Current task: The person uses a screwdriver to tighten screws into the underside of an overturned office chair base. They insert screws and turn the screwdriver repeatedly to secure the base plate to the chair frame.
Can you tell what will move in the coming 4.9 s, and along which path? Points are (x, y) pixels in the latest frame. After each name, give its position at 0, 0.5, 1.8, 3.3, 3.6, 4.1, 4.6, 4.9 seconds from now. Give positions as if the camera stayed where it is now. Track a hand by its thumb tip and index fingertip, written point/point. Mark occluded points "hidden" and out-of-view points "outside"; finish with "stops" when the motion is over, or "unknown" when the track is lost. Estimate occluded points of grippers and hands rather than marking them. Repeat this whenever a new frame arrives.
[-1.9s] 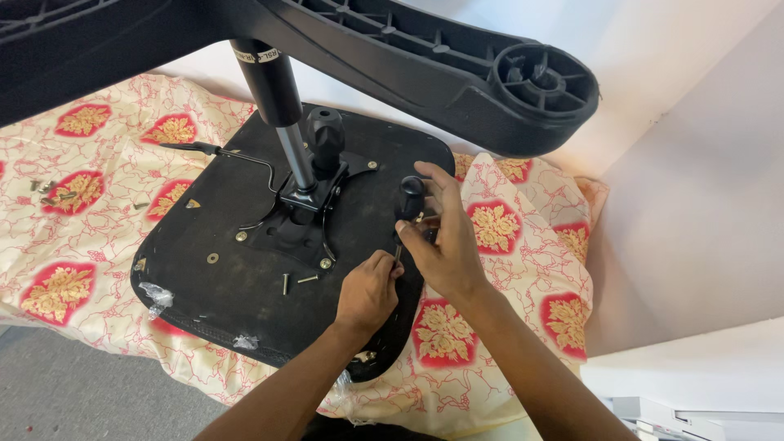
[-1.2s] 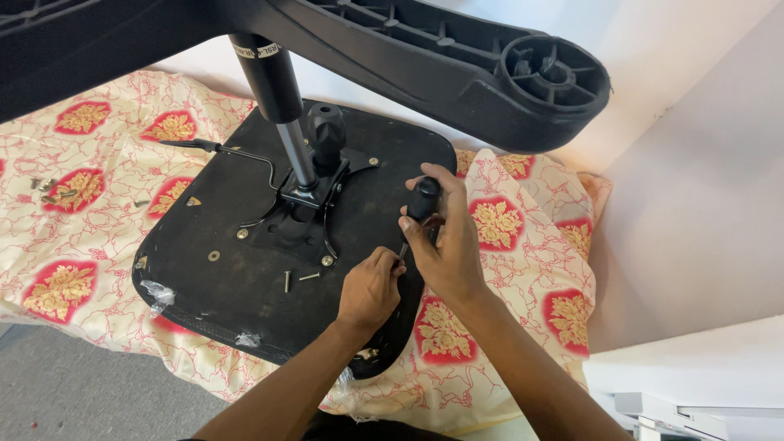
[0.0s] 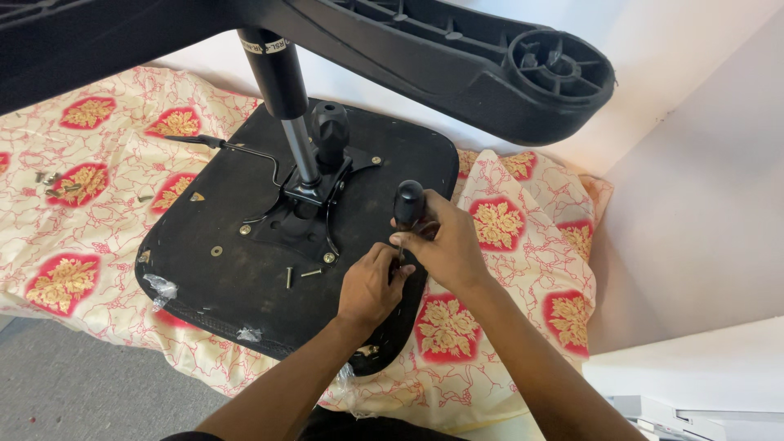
right hand: (392, 238)/(402, 212) (385, 239)/(402, 185) (381, 246)/(410, 228) (387, 250)/(407, 231) (391, 245)/(390, 225) (387, 245)/(400, 225) (384, 249)/(406, 231) (392, 243)/(398, 217)

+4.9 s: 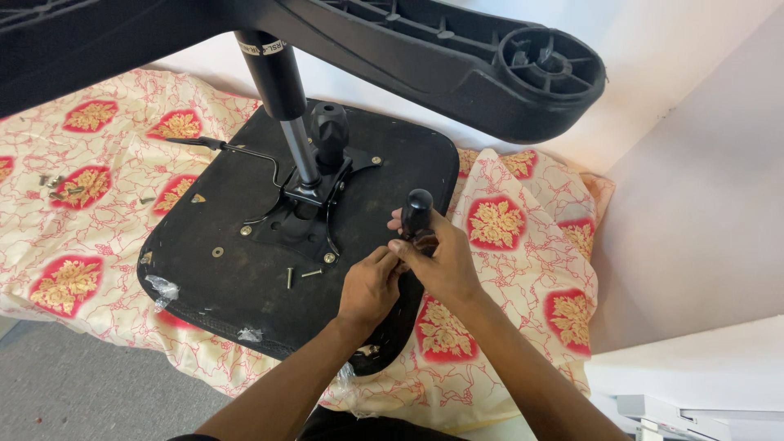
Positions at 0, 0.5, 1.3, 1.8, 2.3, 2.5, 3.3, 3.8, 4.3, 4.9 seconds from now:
right hand: (393, 243)/(399, 217) (391, 242)/(399, 222) (394, 237)/(398, 219) (380, 250)/(405, 233) (396, 247)/(394, 223) (392, 245)/(404, 227) (388, 247)/(407, 231) (396, 242)/(398, 218) (385, 248)/(413, 237) (384, 249)/(413, 234)

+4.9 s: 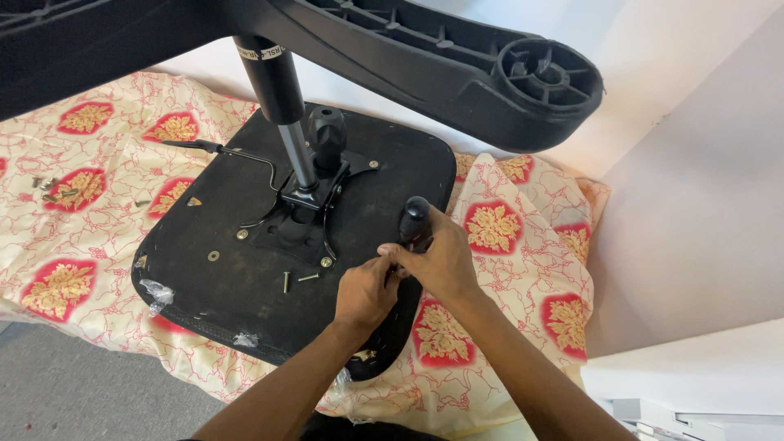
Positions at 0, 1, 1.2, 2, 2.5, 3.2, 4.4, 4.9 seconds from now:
black-handled screwdriver: (409, 229) (419, 222) (414, 222) (410, 222) (409, 225) (405, 216) (418, 223) (425, 222)
right hand: (381, 251)/(411, 237) (399, 241)/(404, 216) (392, 243)/(403, 221) (386, 244)/(417, 227) (394, 248)/(398, 225) (397, 239)/(403, 217) (402, 242)/(406, 216) (399, 233)/(417, 214)

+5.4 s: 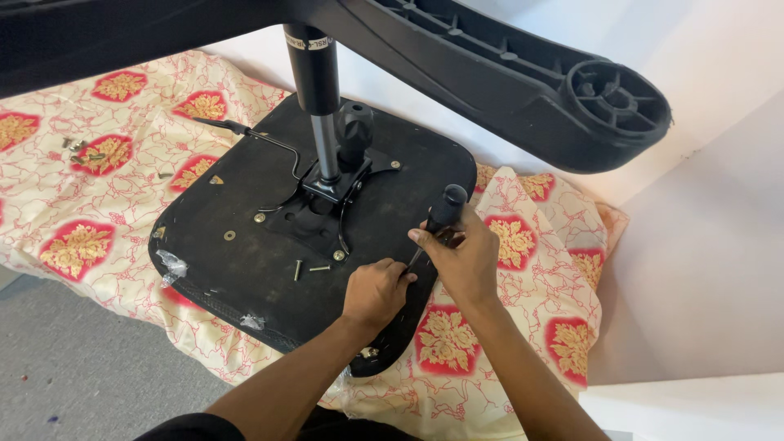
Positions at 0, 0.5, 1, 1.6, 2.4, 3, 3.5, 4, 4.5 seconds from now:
right hand: (415, 232)/(432, 216) (419, 224)/(435, 208) (423, 228)/(432, 205) (425, 223)/(434, 199) (414, 230)/(425, 208) (411, 228)/(429, 201) (410, 227)/(437, 206) (412, 230)/(425, 200) (414, 224)/(422, 199)

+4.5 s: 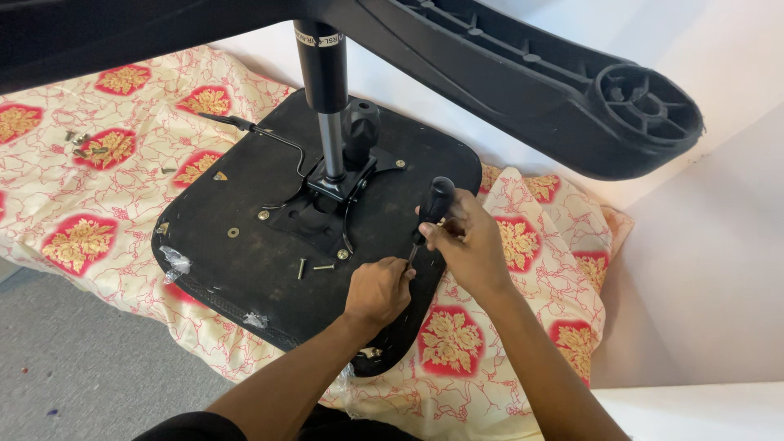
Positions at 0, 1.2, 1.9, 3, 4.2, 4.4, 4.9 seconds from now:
black-handled screwdriver: (431, 213) (434, 218) (437, 225) (439, 231) (439, 232) (435, 230) (438, 223)
right hand: (420, 224)/(429, 199) (422, 234)/(432, 208) (423, 237)/(430, 208) (408, 237)/(433, 224) (408, 241)/(426, 220) (416, 246)/(422, 213) (421, 242)/(436, 208)

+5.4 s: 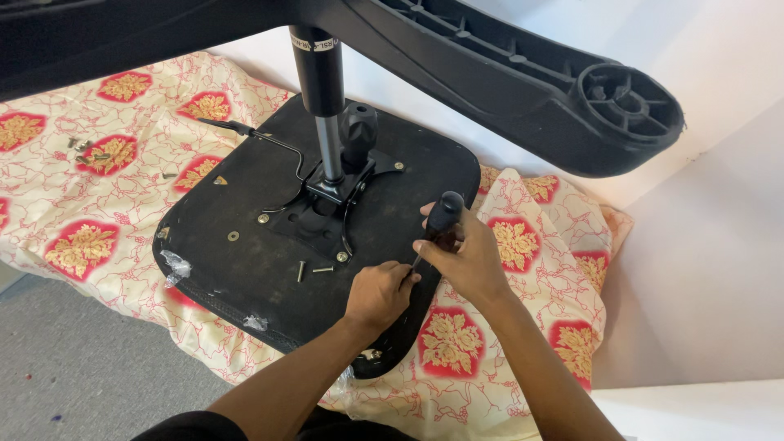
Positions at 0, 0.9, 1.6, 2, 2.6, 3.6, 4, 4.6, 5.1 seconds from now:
black-handled screwdriver: (437, 224) (435, 225) (432, 232) (430, 224) (441, 231) (445, 239) (425, 224) (424, 239) (453, 241)
right hand: (416, 246)/(426, 214) (410, 241)/(428, 225) (404, 248)/(432, 236) (412, 243)/(425, 225) (411, 241)/(440, 210) (416, 243)/(441, 243) (418, 249)/(430, 225) (404, 263)/(419, 245) (413, 249)/(441, 246)

